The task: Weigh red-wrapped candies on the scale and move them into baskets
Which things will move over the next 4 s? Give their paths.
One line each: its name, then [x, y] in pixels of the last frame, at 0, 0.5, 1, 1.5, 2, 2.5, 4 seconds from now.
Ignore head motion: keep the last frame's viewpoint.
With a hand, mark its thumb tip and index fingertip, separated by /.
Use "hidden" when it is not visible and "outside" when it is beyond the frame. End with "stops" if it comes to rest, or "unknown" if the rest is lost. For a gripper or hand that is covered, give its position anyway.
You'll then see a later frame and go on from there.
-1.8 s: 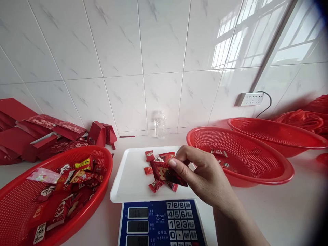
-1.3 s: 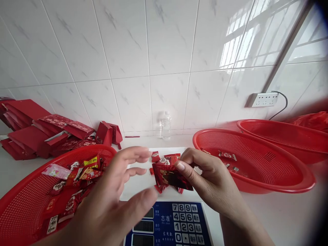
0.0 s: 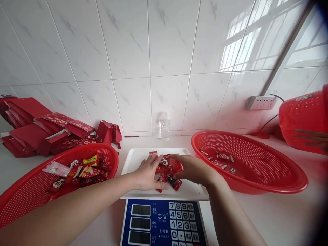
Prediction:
red candy with round white logo: [153, 154] [153, 154] [153, 154] [150, 148] [147, 142] [107, 191] [104, 192]
flat red packet with gold lettering: [175, 165] [177, 166] [164, 163] [150, 161] stops
bunch of red-wrapped candies: [163, 169] [164, 168] [154, 168] [154, 168] [154, 168] [154, 168] [150, 165]
left hand: [171, 189]/[164, 155] [167, 175]/[164, 152] [142, 190]/[141, 171] [130, 196]/[132, 181] [130, 197]/[132, 180] [123, 189]/[131, 181] [118, 190]/[127, 186]
right hand: [178, 177]/[167, 157] [177, 167]/[172, 166] [169, 170]/[159, 166] [161, 157]/[150, 154] [157, 149]/[155, 147] [139, 187]/[134, 178] [147, 178]/[144, 165]

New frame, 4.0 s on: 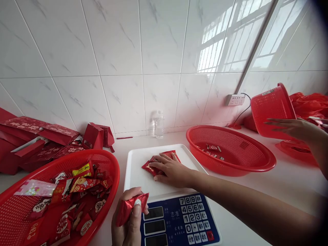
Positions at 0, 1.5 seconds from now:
left hand: [135, 200]/[140, 193] [142, 201]/[145, 192]
right hand: [154, 180]/[148, 167] [174, 170]/[169, 161]

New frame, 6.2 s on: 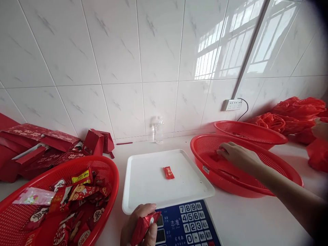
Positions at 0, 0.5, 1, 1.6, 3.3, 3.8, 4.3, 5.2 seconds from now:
red candy with round white logo: hidden hidden [145, 222] [159, 229] [178, 179] stops
flat red packet with gold lettering: [169, 173] [166, 171] [192, 161] hidden hidden hidden hidden hidden
handful of red candy packets: hidden hidden hidden hidden hidden hidden [94, 186] [161, 174]
right hand: [217, 148]/[217, 149] [171, 178]/[162, 175] [198, 159]/[187, 153] [175, 222]/[163, 200] unknown

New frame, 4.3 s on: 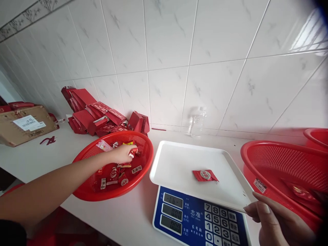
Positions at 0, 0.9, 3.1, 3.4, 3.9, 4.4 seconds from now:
handful of red candy packets: [133, 152] [190, 164] [197, 166] [197, 166] [197, 166] [200, 167]
red candy with white label: hidden hidden hidden [154, 142] [226, 189] [226, 189]
left hand: [131, 160]/[138, 155] [195, 170]/[191, 147] [140, 165]/[139, 162] [151, 142]/[152, 142] [196, 160]/[198, 155] [221, 197]/[213, 163]
right hand: [255, 204]/[252, 194] [250, 203]/[244, 193] [241, 204]/[239, 193] [245, 206]/[240, 194] [249, 201]/[241, 193] [247, 201]/[239, 194]

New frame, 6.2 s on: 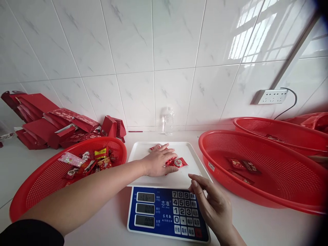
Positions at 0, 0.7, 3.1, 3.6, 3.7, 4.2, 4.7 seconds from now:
small red and gold candy: hidden hidden hidden [72, 203] [74, 204] [103, 157] [158, 172]
left hand: [181, 170]/[179, 159] [178, 163]/[171, 153] [111, 158]/[114, 159] [67, 217]/[68, 211] [65, 218]/[67, 214] [108, 164]/[112, 158] [163, 155]/[165, 147]

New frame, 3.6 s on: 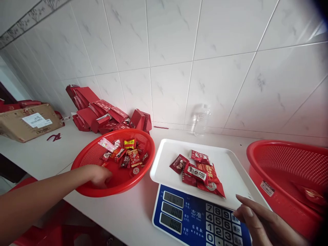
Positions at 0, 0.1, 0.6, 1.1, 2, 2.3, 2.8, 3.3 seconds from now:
red and white candy packet: [200, 157] [200, 157] [200, 157] [200, 157] [200, 157] [208, 158] [210, 162] [207, 161]
small red and gold candy: [108, 180] [108, 181] [134, 147] [190, 176] [186, 175] [188, 177] [193, 173] [199, 168]
left hand: [104, 191]/[104, 186] [103, 191]/[104, 189] [138, 154]/[142, 150] [199, 158]/[201, 150] [188, 180]/[192, 175] [199, 162]/[204, 156] [218, 166]/[210, 151] [209, 172]/[202, 153]

